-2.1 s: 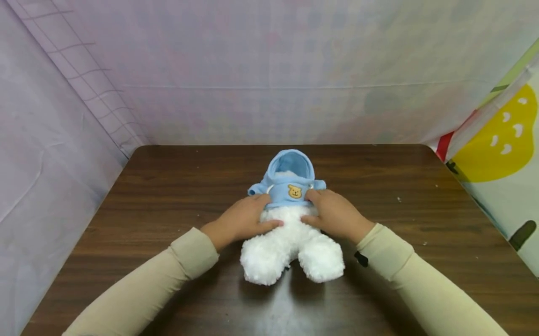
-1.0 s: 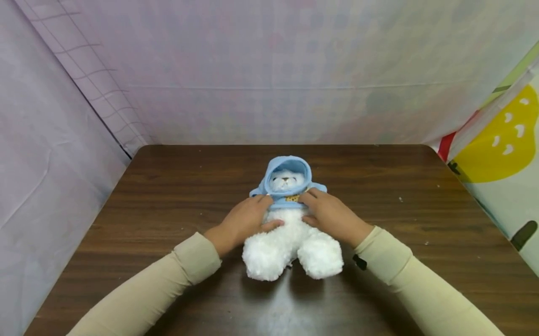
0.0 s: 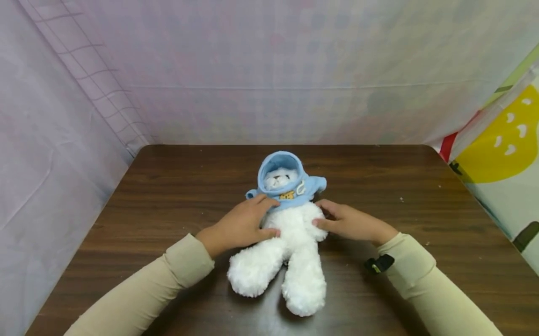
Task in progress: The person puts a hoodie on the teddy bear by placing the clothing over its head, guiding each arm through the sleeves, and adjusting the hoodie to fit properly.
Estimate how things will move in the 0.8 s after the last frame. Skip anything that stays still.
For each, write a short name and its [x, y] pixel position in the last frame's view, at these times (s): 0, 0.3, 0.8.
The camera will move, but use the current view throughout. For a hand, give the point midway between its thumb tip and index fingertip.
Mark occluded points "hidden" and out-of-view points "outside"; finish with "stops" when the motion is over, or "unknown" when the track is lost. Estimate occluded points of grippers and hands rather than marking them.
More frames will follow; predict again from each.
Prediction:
right hand: [317, 215] [313, 203] unknown

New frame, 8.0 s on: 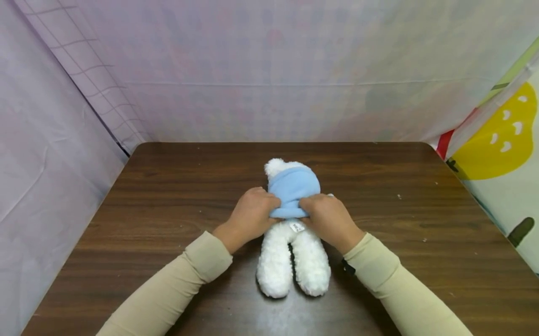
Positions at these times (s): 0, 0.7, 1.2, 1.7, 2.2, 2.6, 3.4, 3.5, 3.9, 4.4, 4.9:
white teddy bear: [291, 224] [291, 224] [294, 220] [292, 207] [293, 215] [294, 217] [295, 209] [295, 209] [293, 199] [299, 205] hidden
light blue toy hoodie: [292, 193] [292, 194] [293, 191] [292, 181] [293, 187] [294, 189] [293, 182] [293, 181] [289, 169] [291, 171] hidden
left hand: [284, 215] [291, 207] [289, 201] [286, 204] [286, 213] [283, 218] [295, 207] [296, 208] [289, 195] [289, 211] unknown
right hand: [312, 214] [311, 209] [311, 197] [309, 204] [312, 214] [312, 216] [325, 202] [322, 201] [317, 192] [303, 203] unknown

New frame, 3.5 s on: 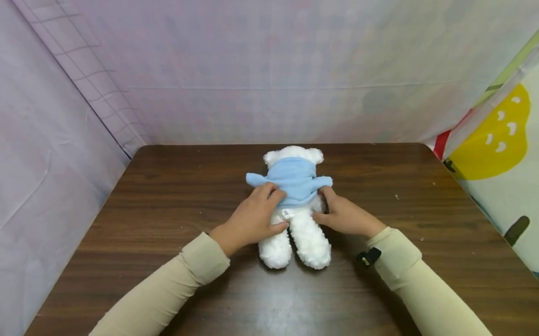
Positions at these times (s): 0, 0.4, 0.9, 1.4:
light blue toy hoodie: [291, 182] [287, 170] [289, 172] hidden
left hand: [294, 208] [287, 196] [287, 211] unknown
right hand: [320, 201] [314, 193] [301, 203] unknown

